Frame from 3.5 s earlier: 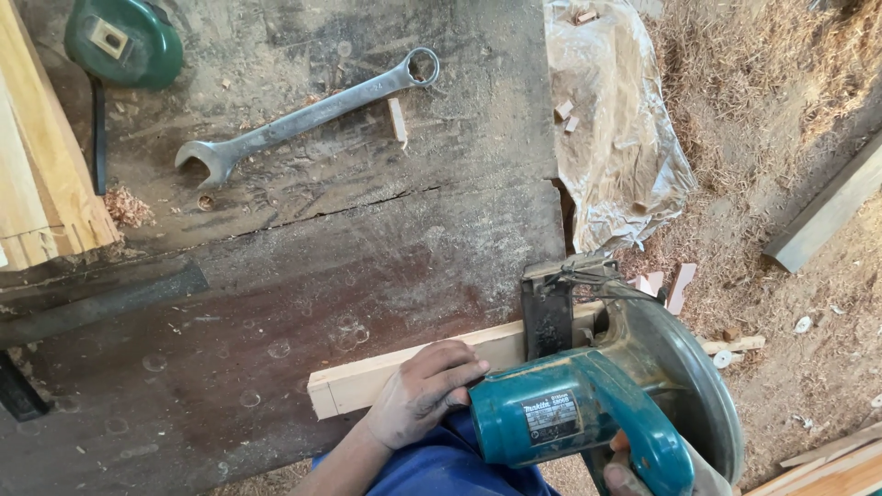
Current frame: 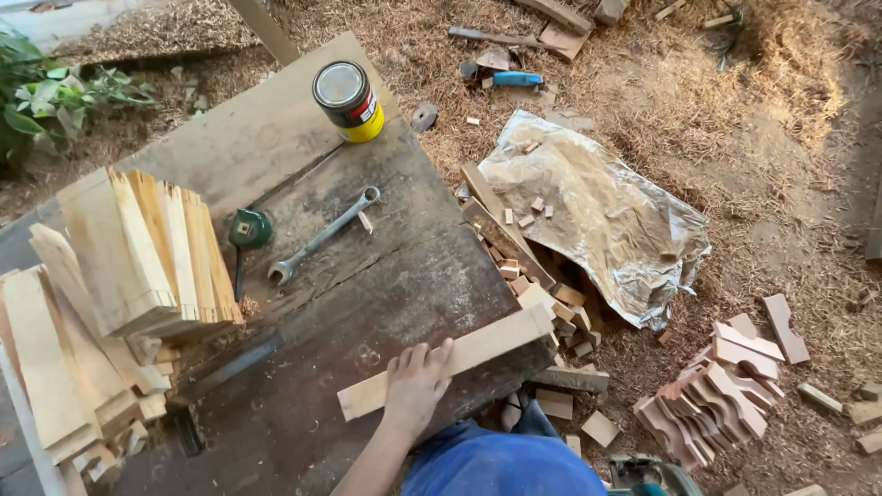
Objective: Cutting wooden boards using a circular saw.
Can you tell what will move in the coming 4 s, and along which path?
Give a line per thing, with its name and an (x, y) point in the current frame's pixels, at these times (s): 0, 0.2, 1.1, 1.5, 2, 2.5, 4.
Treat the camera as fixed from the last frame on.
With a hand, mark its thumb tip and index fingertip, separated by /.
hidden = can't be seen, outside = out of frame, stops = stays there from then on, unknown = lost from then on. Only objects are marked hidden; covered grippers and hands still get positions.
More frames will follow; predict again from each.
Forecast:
teal circular saw: hidden (668, 484) (545, 369) (543, 368) (551, 371) (546, 363) (554, 364)
pale wooden board: (448, 361) (450, 355) (421, 355) stops
left hand: (447, 384)/(447, 343) (453, 377)/(450, 334) (447, 414)/(441, 350) (453, 407)/(446, 358) (448, 401)/(442, 357) (446, 394)/(441, 355) (444, 388)/(441, 354)

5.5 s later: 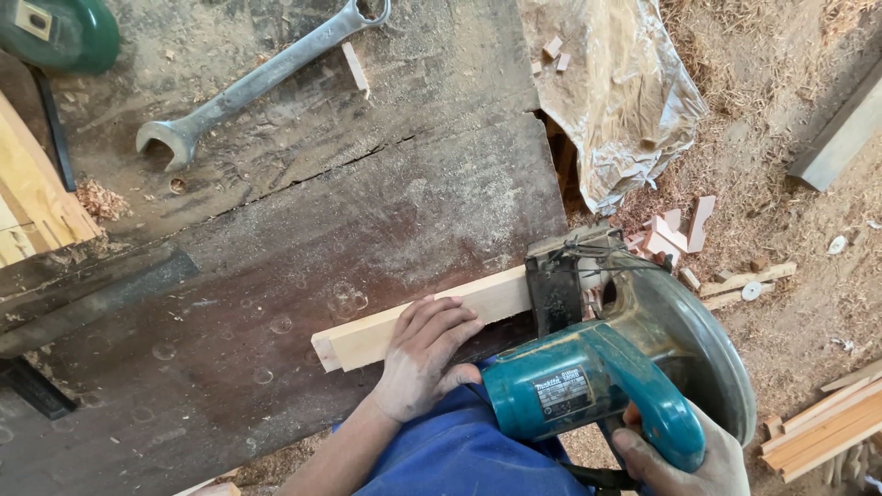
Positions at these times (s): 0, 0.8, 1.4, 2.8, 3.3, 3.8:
teal circular saw: (617, 361) (617, 357) (615, 355) (612, 348) (613, 346) (615, 342)
left hand: (484, 382)/(476, 322) (483, 380)/(472, 322) (480, 377)/(471, 323) (471, 365)/(472, 323) stops
right hand: (619, 431)/(637, 414) (617, 426)/(635, 410) (618, 432)/(636, 408) (612, 424)/(632, 402) stops

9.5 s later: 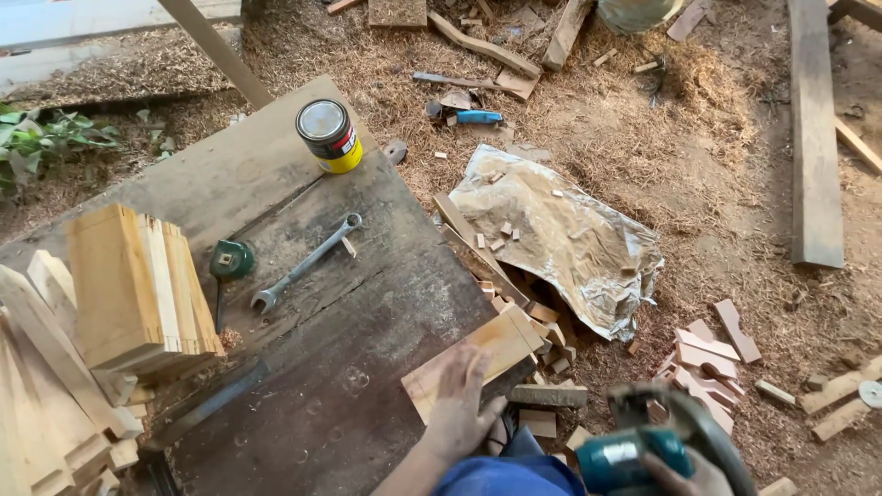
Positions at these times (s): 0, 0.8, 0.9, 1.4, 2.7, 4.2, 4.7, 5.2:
teal circular saw: hidden (534, 348) (535, 352) (533, 356) (613, 418) (603, 388) (575, 385) (552, 383)
pale wooden board: (471, 362) (444, 404) stops
small metal wrench: hidden hidden hidden hidden outside (664, 469) (612, 452) (613, 460)
left hand: (505, 408)/(487, 352) (497, 410)/(465, 341) (498, 409)/(464, 341) (506, 411)/(462, 344) (605, 424)/(535, 364) (597, 396)/(539, 361) unknown

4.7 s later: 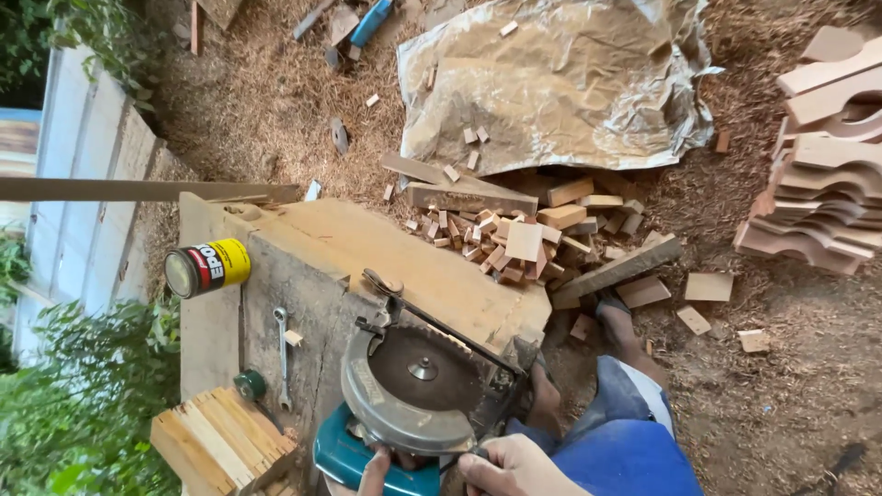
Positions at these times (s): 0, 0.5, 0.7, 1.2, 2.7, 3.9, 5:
teal circular saw: (416, 411) (420, 397) (419, 379) (379, 424) (370, 437) (345, 495) outside
small metal wrench: (481, 453) (492, 454) (497, 422) (477, 413) hidden (468, 446) hidden
right hand: (465, 466)/(486, 494) (477, 460)/(498, 477) (479, 437)/(500, 452) (464, 432)/(492, 442) unknown

